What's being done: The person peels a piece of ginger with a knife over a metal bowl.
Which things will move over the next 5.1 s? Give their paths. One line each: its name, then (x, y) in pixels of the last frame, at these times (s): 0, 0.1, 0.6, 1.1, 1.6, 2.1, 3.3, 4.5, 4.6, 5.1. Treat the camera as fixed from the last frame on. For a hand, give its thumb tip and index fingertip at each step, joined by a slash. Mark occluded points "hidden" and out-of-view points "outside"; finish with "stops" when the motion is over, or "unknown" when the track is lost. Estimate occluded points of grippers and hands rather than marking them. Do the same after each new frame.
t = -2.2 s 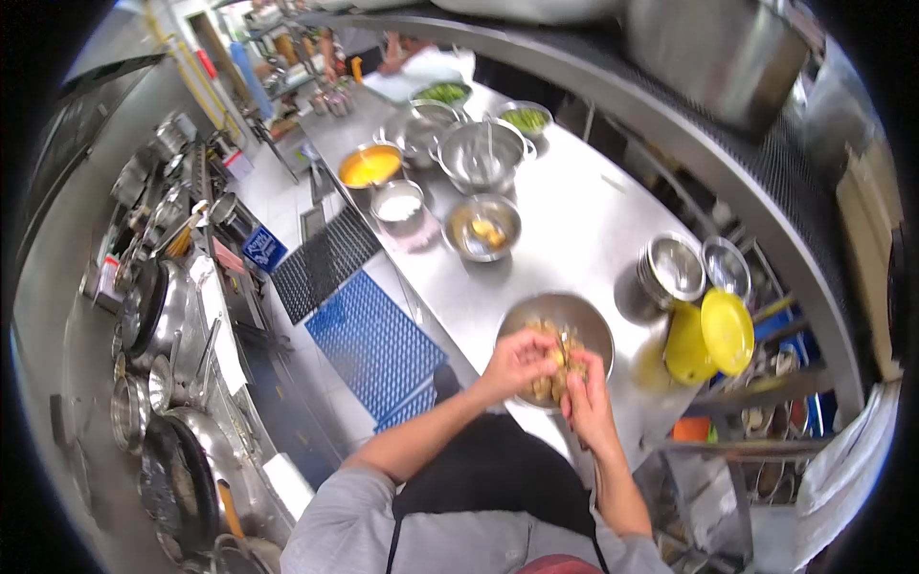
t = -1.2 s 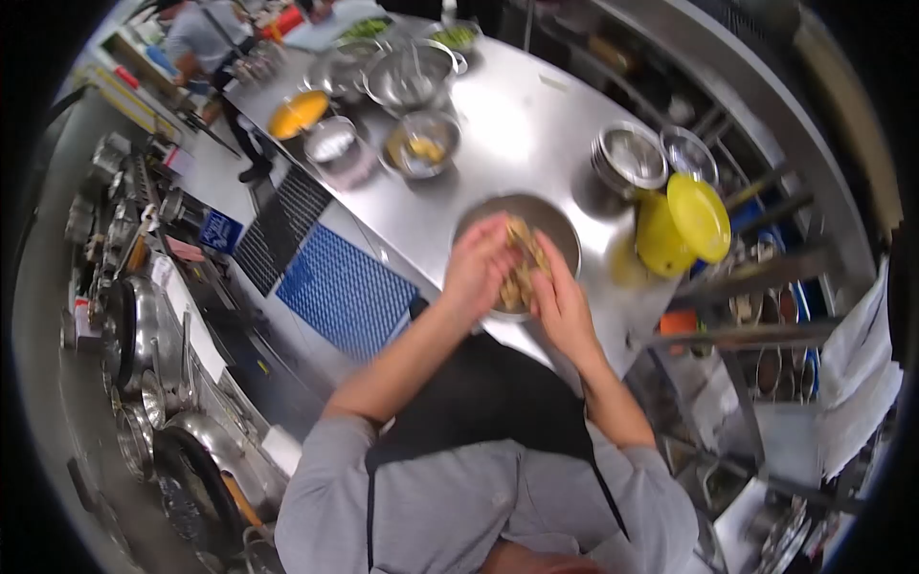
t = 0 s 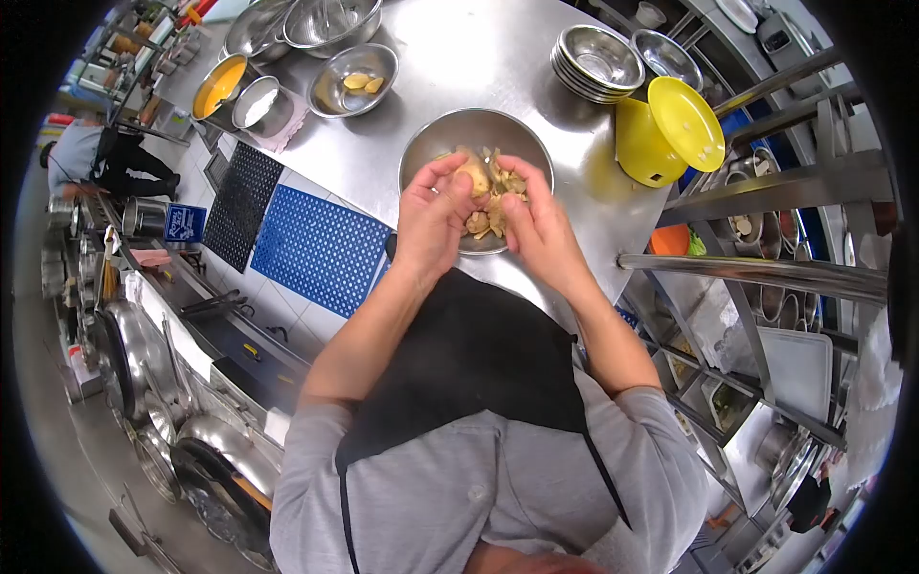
piece of ginger: (472, 175) (471, 174) (465, 170) (470, 174) (463, 164) (466, 170) (483, 190) (468, 170) stops
small paring knife: (494, 181) (487, 190) (484, 178) (498, 186) (471, 191) (478, 192) (497, 172) (507, 174) (503, 178) (488, 193)
left hand: (464, 173)/(466, 160) (462, 172)/(461, 159) (459, 182)/(454, 168) (452, 175)/(461, 150) (443, 166)/(454, 148) (453, 171)/(462, 153) (473, 189)/(478, 173) (449, 164)/(470, 152) (449, 165)/(470, 153) (459, 165)/(461, 153)
right hand: (506, 202)/(503, 167) (501, 212)/(499, 168) (493, 198)/(487, 161) (506, 182)/(503, 166) (488, 217)/(489, 162) (488, 211)/(489, 166) (499, 185)/(498, 171) (513, 189)/(506, 157) (509, 196)/(505, 161) (496, 211)/(500, 163)

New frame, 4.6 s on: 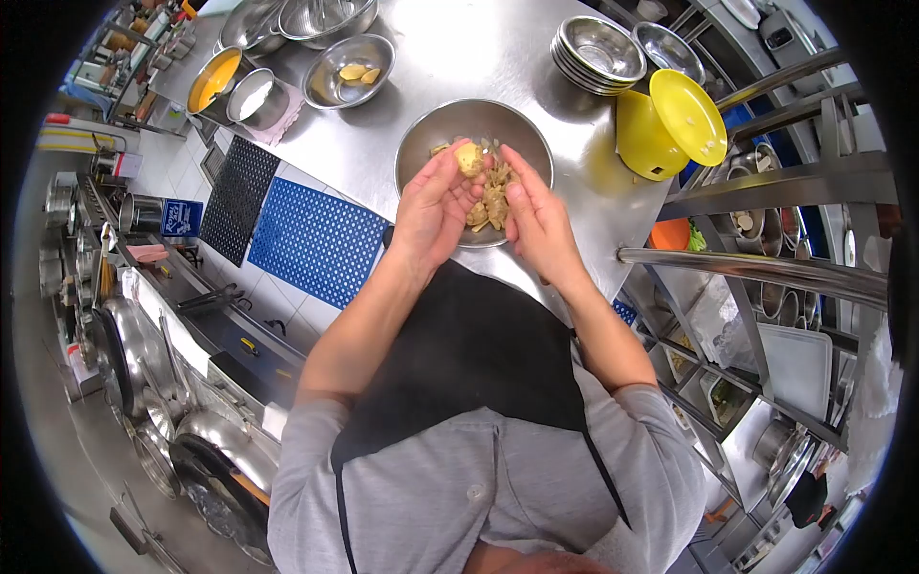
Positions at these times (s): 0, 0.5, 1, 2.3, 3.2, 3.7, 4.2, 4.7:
piece of ginger: (468, 158) (471, 157) (482, 181) (484, 174) (474, 170) (472, 169) (475, 182) (480, 170)
small paring knife: (503, 171) (487, 186) (498, 168) (510, 165) (482, 185) (484, 191) (489, 182) (490, 190)
left hand: (448, 157)/(469, 145) (457, 158)/(460, 145) (463, 175)/(478, 162) (467, 168)/(486, 158) (460, 171)/(464, 159) (458, 169)/(467, 155) (465, 179)/(474, 166) (468, 173)/(476, 158)
right hand: (509, 189)/(505, 153) (495, 205)/(500, 155) (503, 183)/(501, 164) (518, 173)/(507, 153) (490, 199)/(493, 168) (492, 207)/(494, 169) (495, 186)/(491, 169) (497, 205)/(498, 166)

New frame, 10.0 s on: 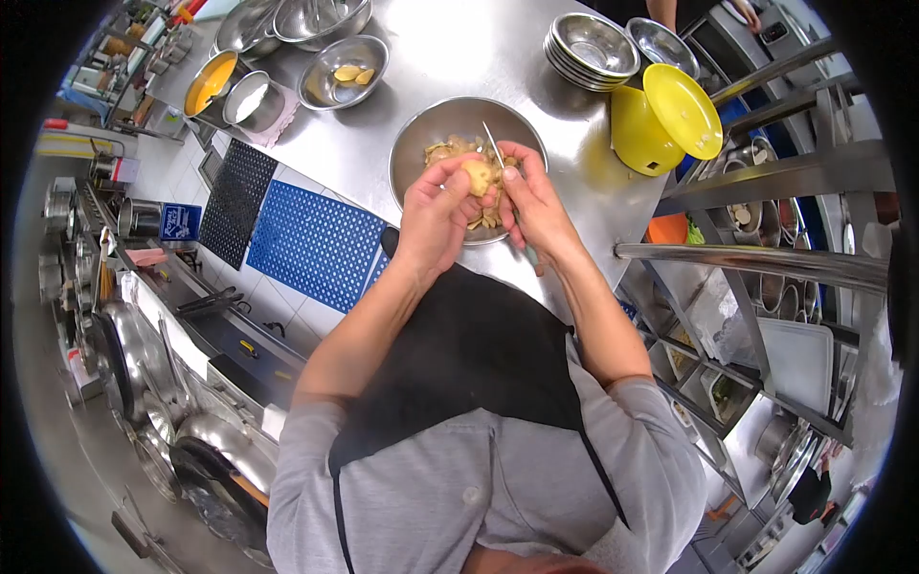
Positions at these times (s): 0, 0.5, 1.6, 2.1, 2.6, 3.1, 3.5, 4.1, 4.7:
small paring knife: (501, 164) (477, 186) (492, 175) (477, 188) (482, 184) (495, 173) (485, 178) (487, 186) (485, 186)
right hand: (505, 170)/(498, 149) (487, 206)/(491, 154) (499, 193)/(499, 159) (484, 201)/(484, 160) (494, 199)/(492, 157) (498, 187)/(496, 156) (497, 194)/(497, 160) (497, 203)/(498, 159) (498, 205)/(498, 159)

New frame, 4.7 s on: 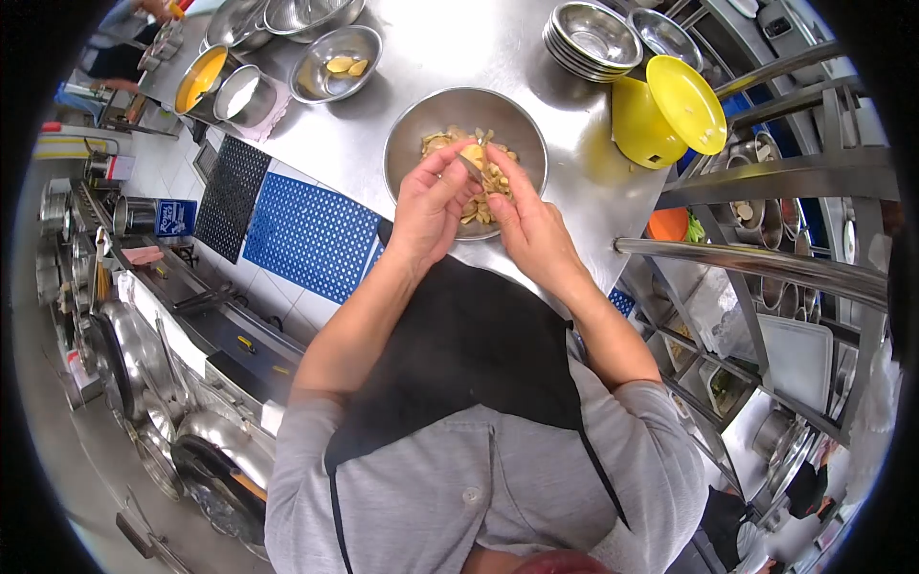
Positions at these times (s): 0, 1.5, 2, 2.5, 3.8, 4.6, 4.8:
small paring knife: (482, 182) (478, 177) (501, 166) (481, 179) (480, 179) (490, 171) (478, 179)
right hand: (495, 202)/(495, 153) (490, 200)/(497, 151) (508, 170)/(511, 138) (492, 199)/(493, 150) (488, 198)/(490, 151) (501, 190)/(499, 148) (488, 203)/(489, 152)

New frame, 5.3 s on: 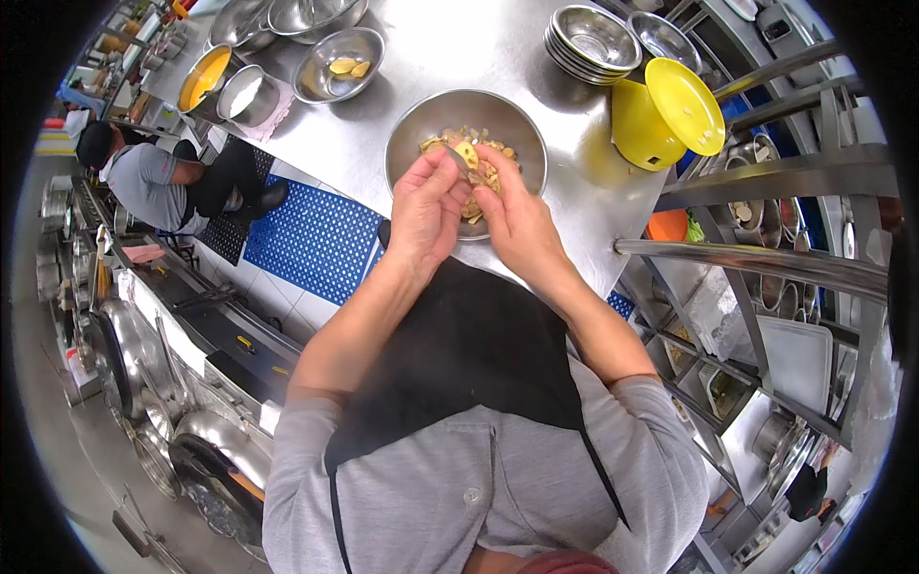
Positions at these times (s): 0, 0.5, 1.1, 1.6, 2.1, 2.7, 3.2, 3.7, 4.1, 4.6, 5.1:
small paring knife: (471, 175) (493, 166) (478, 175) (470, 174) (475, 173) (499, 165) (476, 177) (476, 180) (473, 171) (500, 165) (474, 179)
right hand: (482, 193)/(483, 153) (499, 174)/(497, 147) (489, 201)/(489, 145) (478, 186)/(478, 152) (480, 184)/(480, 158) (505, 168)/(488, 146) (485, 193)/(480, 150) (485, 198)/(481, 146) (481, 185)/(483, 151) (504, 170)/(488, 169) (482, 192)/(479, 146)

